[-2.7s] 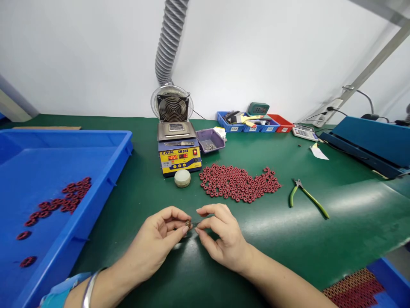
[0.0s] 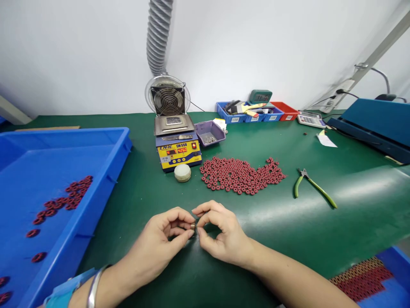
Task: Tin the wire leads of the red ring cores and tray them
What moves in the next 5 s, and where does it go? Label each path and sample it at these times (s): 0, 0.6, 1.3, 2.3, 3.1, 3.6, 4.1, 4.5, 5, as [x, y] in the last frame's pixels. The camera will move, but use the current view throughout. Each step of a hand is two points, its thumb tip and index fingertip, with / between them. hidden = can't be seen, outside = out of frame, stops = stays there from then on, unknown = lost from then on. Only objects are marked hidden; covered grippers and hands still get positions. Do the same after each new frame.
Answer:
left hand: [197, 230]/[196, 225] [197, 231]/[195, 224] [197, 230]/[194, 225] [203, 232]/[198, 226] [203, 238]/[195, 235] [199, 233]/[193, 241] [196, 238]/[190, 238] [194, 225]/[189, 234] [196, 228]/[191, 233]
right hand: [201, 231]/[198, 232] [200, 241]/[203, 232] [202, 229]/[198, 231] [199, 227]/[199, 227] [195, 233]/[198, 233] [197, 237]/[199, 237] [196, 238]/[197, 240] [200, 235]/[198, 233] [198, 233]/[196, 237]

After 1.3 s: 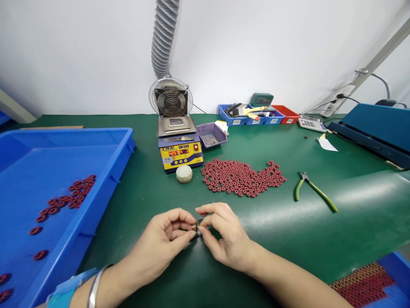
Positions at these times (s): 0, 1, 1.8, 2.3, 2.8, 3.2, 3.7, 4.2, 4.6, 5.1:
left hand: [199, 231]/[196, 226] [205, 233]/[200, 227] [205, 239]/[197, 236] [201, 234]/[195, 242] [198, 238]/[192, 239] [196, 225]/[191, 235] [198, 229]/[193, 234] [197, 227]/[192, 233] [198, 231]/[193, 237] [198, 231]/[189, 236]
right hand: [204, 230]/[200, 232] [201, 227]/[201, 227] [197, 234]/[200, 234] [199, 238]/[201, 238] [197, 239]/[199, 240] [201, 236]/[200, 233] [200, 234]/[197, 238] [201, 234]/[197, 234] [200, 236]/[199, 242] [211, 234]/[204, 240]

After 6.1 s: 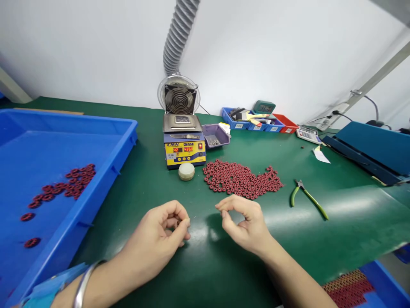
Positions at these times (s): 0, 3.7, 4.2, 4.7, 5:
right hand: [222, 217]/[216, 221] [313, 180]/[318, 176] [313, 182]/[316, 181] [239, 208]/[235, 197] [213, 193]/[207, 180]

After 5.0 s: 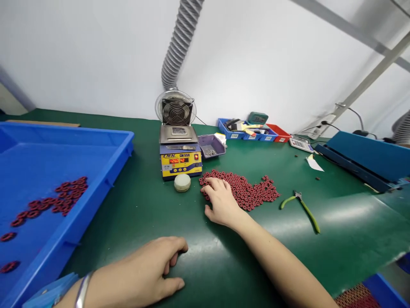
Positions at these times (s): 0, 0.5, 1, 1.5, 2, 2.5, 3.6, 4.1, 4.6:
red ring core: hidden hidden hidden [189, 239] [193, 238] [195, 237] hidden hidden [191, 164]
left hand: [180, 282]/[185, 258] [179, 296]/[187, 258] [179, 307]/[190, 258] [179, 250]/[183, 228] [194, 244]/[189, 249] [203, 244]/[194, 245] unknown
right hand: [208, 205]/[202, 191] [210, 205]/[202, 198] [208, 204]/[206, 204] [205, 249]/[200, 230] [195, 243]/[190, 240] [196, 242]/[196, 226] unknown

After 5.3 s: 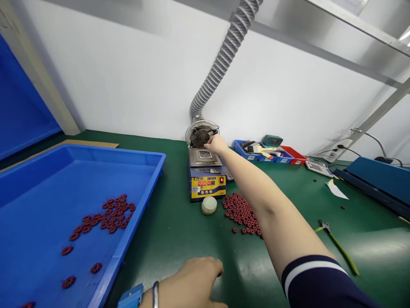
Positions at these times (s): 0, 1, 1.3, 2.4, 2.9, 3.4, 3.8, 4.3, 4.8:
red ring core: [205, 145] [206, 143] [227, 207] hidden outside hidden hidden hidden hidden
red ring core: [234, 230] [234, 230] [234, 230] [234, 230] [212, 253] [221, 224] [217, 153] [206, 147] [204, 150]
left hand: outside/[223, 287] [230, 303]/[226, 275] [235, 242]/[226, 231] [59, 249]/[25, 279] [193, 260]/[192, 249] [222, 257]/[217, 250] [214, 284]/[213, 266] [210, 290]/[209, 273] [211, 291]/[209, 272]
right hand: [205, 146]/[207, 146] [206, 143]/[207, 147] [224, 204]/[226, 199] [238, 239]/[237, 233] [215, 262]/[215, 257] [226, 222]/[224, 218] [217, 154]/[218, 155] [206, 147]/[207, 146] [204, 151]/[205, 149]

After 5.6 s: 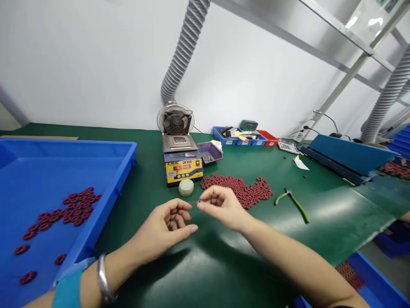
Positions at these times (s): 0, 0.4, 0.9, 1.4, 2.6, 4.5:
red ring core: [199, 203] [205, 227] [206, 171] [184, 132] [188, 132] [197, 243]
left hand: [198, 224]/[192, 211] [205, 232]/[198, 234] [188, 217]/[186, 223] [189, 242]/[191, 231] [187, 240]/[186, 230] [202, 259]/[201, 233]
right hand: [196, 206]/[201, 201] [204, 229]/[207, 224] [204, 171]/[206, 173] [186, 134]/[184, 134] [186, 133]/[189, 137] unknown

